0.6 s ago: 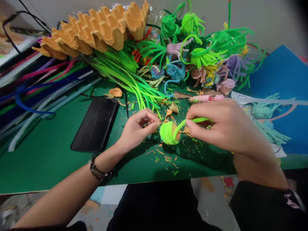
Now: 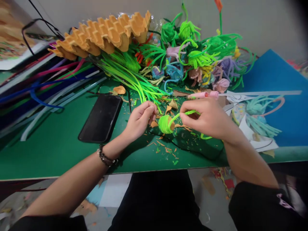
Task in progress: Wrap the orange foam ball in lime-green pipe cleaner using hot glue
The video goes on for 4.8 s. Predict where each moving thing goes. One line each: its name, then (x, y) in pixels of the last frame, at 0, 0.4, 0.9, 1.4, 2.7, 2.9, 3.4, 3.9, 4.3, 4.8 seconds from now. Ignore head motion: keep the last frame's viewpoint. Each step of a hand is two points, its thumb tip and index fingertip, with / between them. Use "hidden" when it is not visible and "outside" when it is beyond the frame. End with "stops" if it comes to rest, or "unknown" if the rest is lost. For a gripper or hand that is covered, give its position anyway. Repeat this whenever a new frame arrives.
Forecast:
orange ball wrapped in lime-green pipe cleaner: (166, 124) (168, 134) (169, 130) (167, 124) (168, 122) (170, 121) (164, 125) (165, 118) (161, 115) (156, 128)
left hand: (156, 107)/(156, 115) (158, 111)/(156, 112) (151, 103)/(149, 102) (140, 95)/(136, 88) (148, 106)/(152, 104) (152, 107)/(156, 106) (155, 104)/(174, 113) (159, 115)/(166, 100) (157, 113)/(161, 95) (150, 128)/(160, 104)
right hand: (181, 114)/(185, 121) (186, 123)/(185, 127) (188, 119)/(186, 123) (183, 114)/(182, 118) (186, 109)/(184, 116) (189, 109)/(187, 116) (189, 111)/(187, 120) (190, 112)/(187, 119) (194, 111)/(183, 101) (187, 133)/(199, 139)

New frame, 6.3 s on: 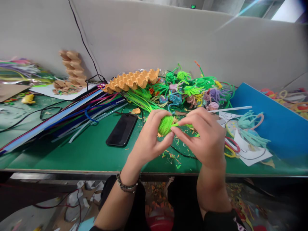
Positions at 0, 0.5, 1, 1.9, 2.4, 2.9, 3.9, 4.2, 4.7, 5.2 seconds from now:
orange ball wrapped in lime-green pipe cleaner: (166, 126) (164, 127) (165, 130) (164, 133) (157, 123) (154, 118) (162, 127) (166, 138) (167, 133) (169, 135)
left hand: (172, 131)/(174, 117) (168, 132)/(172, 119) (163, 133)/(172, 120) (164, 131)/(174, 124) (153, 119)/(160, 115) (149, 113)/(156, 110) (160, 133)/(168, 118) (154, 119)/(161, 114) (150, 115)/(148, 131) (163, 122)/(175, 128)
right hand: (174, 125)/(179, 128) (181, 126)/(179, 126) (177, 124)/(174, 126) (173, 122)/(172, 127) (199, 134)/(194, 141) (170, 216)/outside (170, 127)/(166, 121) (174, 123)/(172, 127) stops

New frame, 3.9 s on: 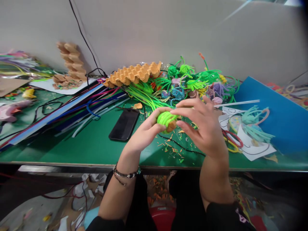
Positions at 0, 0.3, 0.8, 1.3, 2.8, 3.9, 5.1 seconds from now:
orange ball wrapped in lime-green pipe cleaner: (167, 121) (171, 132) (172, 127) (173, 129) (166, 126) (163, 124) (165, 119)
left hand: (164, 127)/(172, 111) (158, 113)/(166, 108) (154, 108)/(152, 125) (167, 115)/(179, 122) (159, 124)/(172, 115) (156, 122)/(167, 114) (163, 125)/(173, 112)
right hand: (176, 120)/(171, 115) (179, 116)/(178, 120) (180, 115)/(179, 120) (179, 116)/(178, 119) (178, 120)/(173, 120) (173, 124)/(168, 124) (173, 118)/(176, 121)

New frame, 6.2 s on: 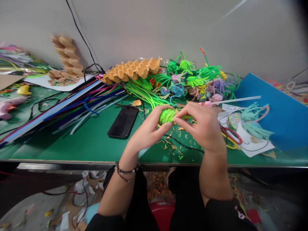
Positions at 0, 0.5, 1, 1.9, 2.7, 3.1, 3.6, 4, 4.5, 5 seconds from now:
orange ball wrapped in lime-green pipe cleaner: (167, 117) (168, 119) (166, 119) (165, 118) (164, 117) (163, 117) (164, 117) (166, 113) (169, 117) (165, 124)
left hand: (172, 122)/(174, 110) (169, 122)/(175, 111) (168, 123)/(174, 113) (161, 121)/(170, 109) (163, 121)/(169, 110) (162, 123)/(169, 111) (161, 118)/(166, 106) (161, 113)/(163, 100) (160, 109)/(171, 107) (162, 120)/(170, 115)
right hand: (174, 118)/(178, 121) (178, 117)/(181, 119) (172, 118)/(176, 119) (183, 115)/(180, 116) (173, 112)/(173, 115) (172, 112)/(174, 117) (176, 112)/(171, 114) (175, 113)/(172, 103) (167, 125)/(163, 107) (166, 131)/(157, 114)

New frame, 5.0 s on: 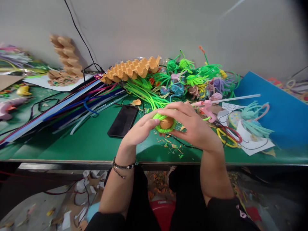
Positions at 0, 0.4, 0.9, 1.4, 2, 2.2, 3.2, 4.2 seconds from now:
orange ball wrapped in lime-green pipe cleaner: (165, 123) (164, 116) (165, 115) (163, 115) (163, 114) (163, 117) (166, 122) (165, 116)
left hand: (162, 119)/(169, 114) (164, 120)/(171, 109) (165, 122)/(169, 108) (163, 120)/(170, 108) (161, 117)/(167, 107) (162, 111)/(166, 107) (163, 119)/(170, 110) (164, 115)/(170, 108)
right hand: (165, 130)/(156, 113) (173, 116)/(174, 109) (169, 116)/(178, 123) (175, 115)/(176, 116) (175, 113)/(169, 116) (174, 116)/(169, 111) (168, 131)/(160, 113) (170, 112)/(173, 112)

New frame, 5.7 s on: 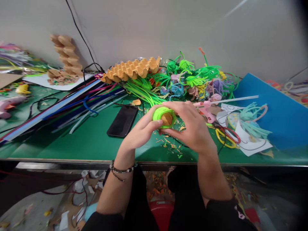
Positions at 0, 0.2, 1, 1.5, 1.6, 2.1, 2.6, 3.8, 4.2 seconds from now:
orange ball wrapped in lime-green pipe cleaner: (165, 118) (165, 116) (162, 110) (161, 108) (160, 107) (166, 110) (168, 112) (165, 110) (165, 110)
pink hot glue gun: (205, 108) (205, 108) (205, 107) (219, 92) (225, 91) (218, 93) (215, 93) (217, 93) (218, 93)
left hand: (164, 119)/(169, 107) (163, 118)/(168, 107) (160, 109)/(163, 106) (160, 108)/(162, 104) (160, 106)/(162, 103) (164, 113)/(167, 99) (166, 115)/(169, 101) (164, 113)/(166, 99) (163, 112)/(166, 99)
right hand: (160, 129)/(159, 105) (162, 128)/(159, 106) (205, 113)/(211, 109) (218, 100)/(217, 97) (215, 98)/(217, 96) (201, 106)/(210, 95) (202, 109)/(206, 99) (202, 107)/(212, 93) (207, 108)/(212, 96)

